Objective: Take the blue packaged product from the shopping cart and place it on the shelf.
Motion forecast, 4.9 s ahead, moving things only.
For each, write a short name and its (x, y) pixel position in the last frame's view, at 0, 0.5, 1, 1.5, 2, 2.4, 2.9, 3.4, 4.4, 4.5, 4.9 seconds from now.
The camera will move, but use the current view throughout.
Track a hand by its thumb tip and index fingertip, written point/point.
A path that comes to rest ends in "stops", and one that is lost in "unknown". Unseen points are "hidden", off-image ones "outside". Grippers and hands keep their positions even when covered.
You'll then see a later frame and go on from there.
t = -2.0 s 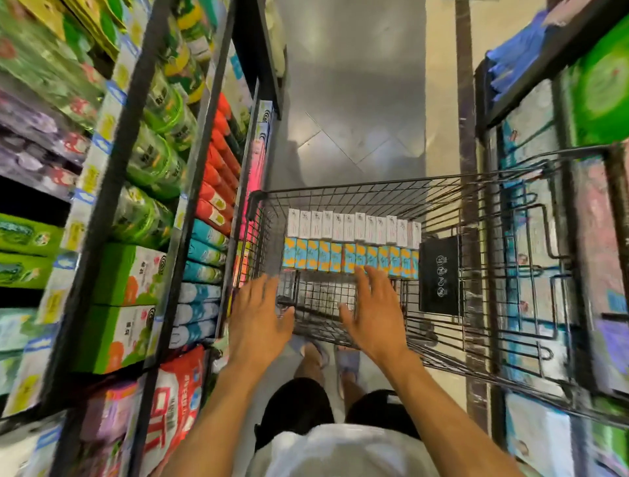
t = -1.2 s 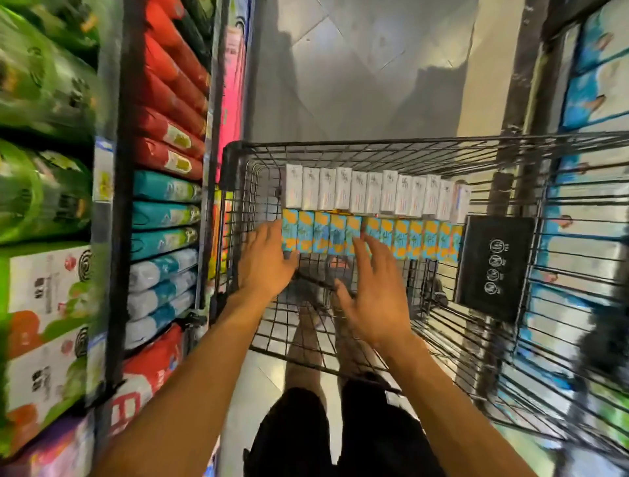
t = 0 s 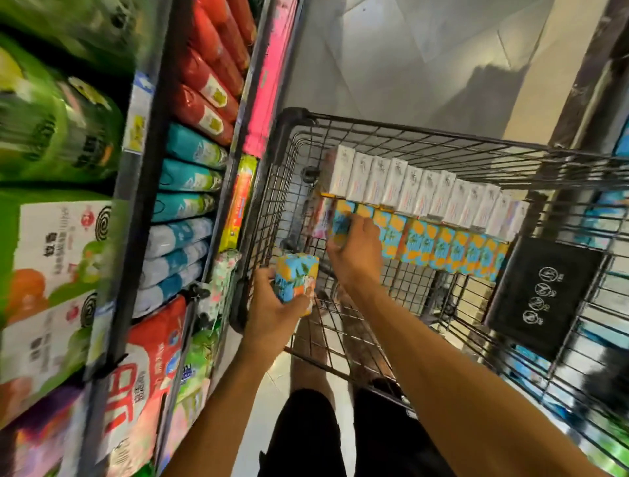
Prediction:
blue and orange Goat Soap box: (296, 279) (265, 292) (252, 311) (274, 462) outside outside outside outside hidden hidden hidden
blue and orange Goat Soap box: (341, 220) (342, 217) (326, 234) (393, 403) outside outside outside hidden hidden hidden hidden
left hand: (309, 295)/(286, 276) (280, 312)/(276, 292) (240, 286)/(264, 275) outside/(253, 397) outside unknown
right hand: (332, 238)/(350, 221) (327, 224)/(353, 225) (321, 240)/(339, 249) (387, 421)/(399, 360) outside unknown

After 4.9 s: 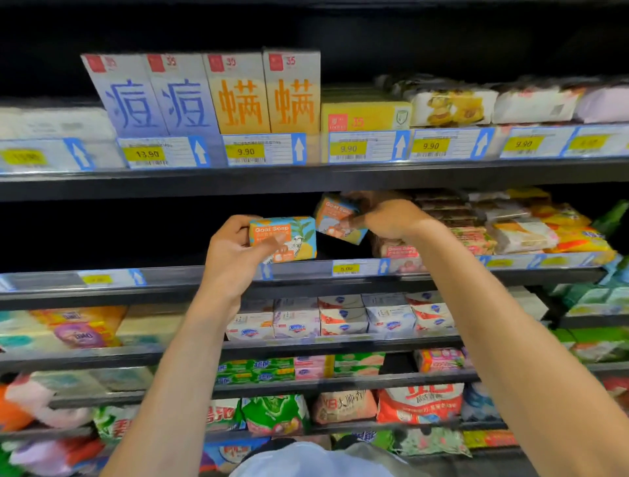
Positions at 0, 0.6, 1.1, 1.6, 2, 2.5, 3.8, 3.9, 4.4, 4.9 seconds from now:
blue and orange Goat Soap box: (283, 239) (289, 241) (290, 237) (298, 234) (323, 233) (341, 220) (342, 214) (342, 214) (342, 214) hidden
blue and orange Goat Soap box: (341, 218) (338, 208) (340, 203) (329, 200) (329, 200) (329, 200) (329, 200) (329, 200) hidden hidden
left hand: (283, 238)/(269, 226) (292, 239)/(273, 224) (290, 235)/(273, 220) (298, 229)/(283, 213) (317, 225)/(308, 210) (316, 275)/(318, 249) (312, 291)/(315, 253) (309, 293)/(314, 255) (400, 356)/(407, 316) outside
right hand: (341, 223)/(341, 197) (345, 206)/(339, 195) (346, 199)/(339, 189) (341, 189)/(348, 177) (336, 232)/(328, 208) (352, 218)/(347, 200) (348, 221)/(349, 198) (351, 232)/(360, 212) (482, 378)/(510, 353) outside

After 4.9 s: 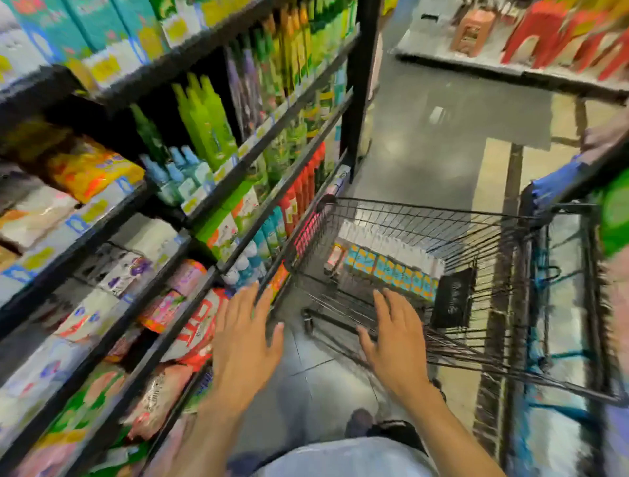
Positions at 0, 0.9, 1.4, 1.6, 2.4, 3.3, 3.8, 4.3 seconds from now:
blue and orange Goat Soap box: (351, 256) (351, 256) (351, 256) (351, 256) (351, 257) (336, 224) (306, 223) (253, 280)
blue and orange Goat Soap box: (361, 260) (361, 260) (361, 260) (361, 260) (360, 259) (366, 211) (342, 206) (298, 259)
left hand: (278, 326)/(266, 292) (354, 246)/(350, 227) (354, 246)/(351, 231) (355, 249)/(349, 237) (358, 257)/(350, 257) (332, 223)/(332, 221) (307, 220)/(299, 215) (255, 281)/(242, 272)
right hand: (359, 328)/(379, 296) (391, 261)/(413, 246) (381, 257)/(399, 247) (376, 255)/(389, 247) (354, 271)/(365, 251) (351, 218)/(368, 207) (326, 220)/(344, 199) (304, 264)/(304, 250)

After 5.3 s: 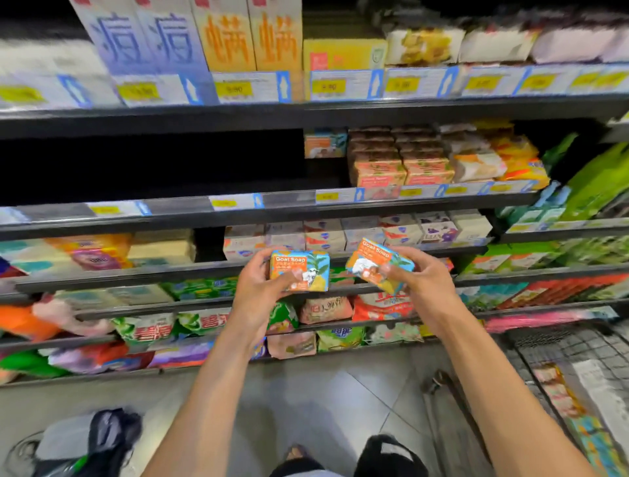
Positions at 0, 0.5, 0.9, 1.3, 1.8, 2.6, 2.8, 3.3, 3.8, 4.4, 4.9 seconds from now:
blue and orange Goat Soap box: (300, 271) (298, 228) (292, 210) (283, 211) (289, 214) (293, 201) (300, 194) (319, 164) (326, 165) stops
blue and orange Goat Soap box: (379, 266) (363, 199) (337, 162) (325, 155) (325, 159) (319, 147) stops
left hand: (302, 274)/(289, 252) (299, 227)/(284, 210) (292, 207)/(276, 193) (283, 210)/(267, 193) (287, 213)/(274, 195) (290, 197)/(279, 179) (297, 189)/(284, 169) (291, 203)/(289, 180) (297, 211)/(299, 184) (298, 215)/(299, 185) (315, 263)/(314, 238)
right hand: (379, 270)/(383, 251) (363, 205)/(366, 184) (340, 163)/(346, 139) (332, 159)/(328, 133) (333, 160)/(328, 138) (305, 183)/(300, 172) (308, 192)/(302, 172) (326, 161)/(321, 137) (334, 163)/(332, 143) (335, 159)/(336, 143) (407, 252)/(425, 233)

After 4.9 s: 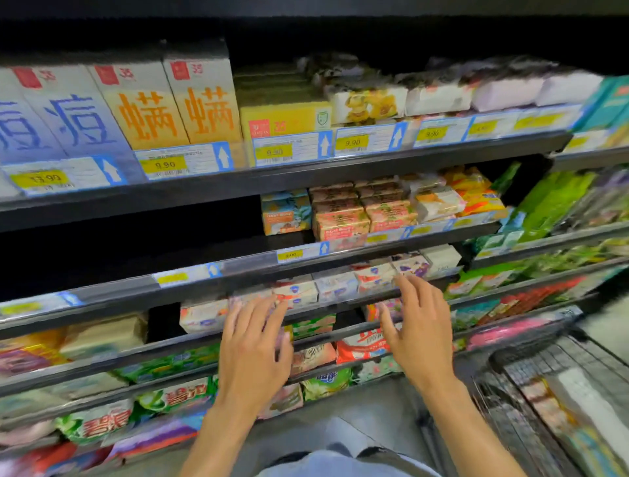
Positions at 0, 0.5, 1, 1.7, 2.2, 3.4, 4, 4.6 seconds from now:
blue and orange Goat Soap box: hidden hidden (589, 443) (589, 443) (589, 443) (592, 438) (580, 428) outside
blue and orange Goat Soap box: hidden hidden (604, 461) (604, 461) (604, 461) (599, 457) (604, 452) outside
left hand: (285, 333)/(281, 304) (397, 399)/(396, 365) outside/(544, 456) outside outside (595, 450)/(574, 428) (577, 436)/(573, 428) outside/(617, 375)
right hand: (384, 305)/(399, 282) (485, 471)/(517, 449) outside outside outside (589, 474)/(615, 460) (592, 450)/(615, 455) outside

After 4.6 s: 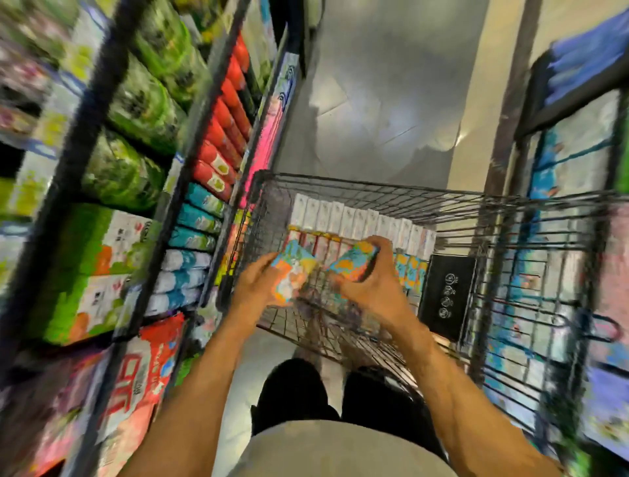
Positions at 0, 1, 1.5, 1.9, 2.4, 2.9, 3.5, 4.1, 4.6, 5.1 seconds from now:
blue and orange Goat Soap box: (291, 271) outside outside outside outside hidden outside outside hidden hidden
blue and orange Goat Soap box: (353, 262) outside outside outside hidden hidden hidden outside hidden hidden
left hand: (288, 264)/(284, 256) outside outside outside outside unknown
right hand: (327, 282)/(361, 245) outside outside outside outside unknown

